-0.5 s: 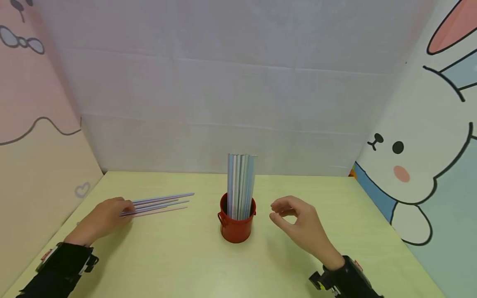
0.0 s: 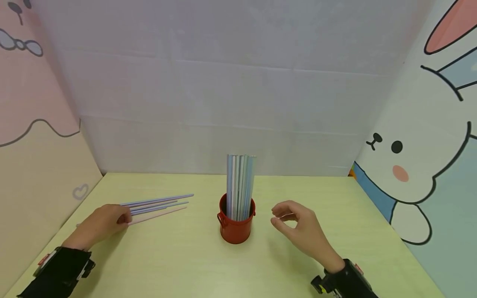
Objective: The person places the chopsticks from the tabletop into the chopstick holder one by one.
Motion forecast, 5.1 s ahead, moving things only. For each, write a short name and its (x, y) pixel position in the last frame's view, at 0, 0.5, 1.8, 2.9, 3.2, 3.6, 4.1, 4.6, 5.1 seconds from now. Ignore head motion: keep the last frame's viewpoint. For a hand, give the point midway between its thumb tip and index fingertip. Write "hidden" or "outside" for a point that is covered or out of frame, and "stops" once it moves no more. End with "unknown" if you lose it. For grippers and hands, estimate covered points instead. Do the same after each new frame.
pink chopstick: (146, 219) (154, 212) (256, 242) (258, 178) (252, 172) (244, 190) (240, 190) (233, 189) (233, 189)
left hand: (129, 225) (134, 221) (229, 243) (232, 208) (237, 212) (237, 213) (236, 212) (213, 213) (140, 221)
right hand: (272, 216) (274, 216) (239, 244) (256, 180) (249, 173) (240, 190) (238, 196) (252, 200) (269, 212)

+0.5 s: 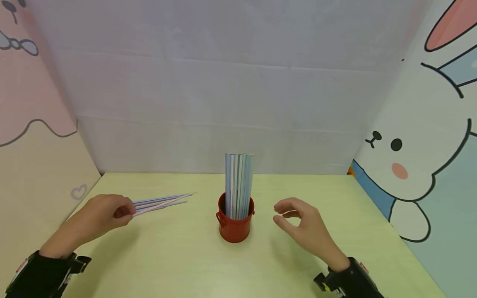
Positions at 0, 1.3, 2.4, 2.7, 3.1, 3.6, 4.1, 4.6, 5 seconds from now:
pink chopstick: (153, 209) (256, 239) (259, 173) (253, 168) (244, 186) (239, 187) (233, 185) stops
left hand: (132, 218) (228, 240) (231, 205) (237, 209) (237, 210) (235, 209) (213, 210) (137, 218) (117, 221)
right hand: (274, 214) (239, 241) (257, 176) (249, 169) (239, 187) (238, 193) (252, 196) (269, 209) (273, 216)

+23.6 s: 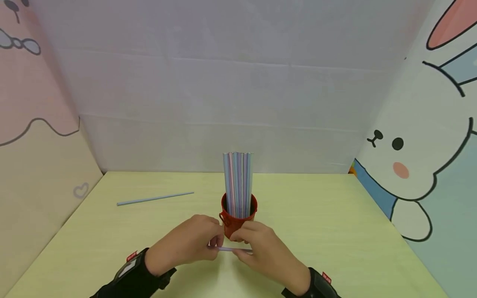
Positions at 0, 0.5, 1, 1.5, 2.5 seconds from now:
purple chopstick: (244, 250) (251, 249) (254, 203) (254, 165) (246, 184)
left hand: (215, 247) (229, 242) (220, 195) (238, 208) (237, 210)
right hand: (232, 248) (236, 248) (250, 202) (254, 161) (246, 186)

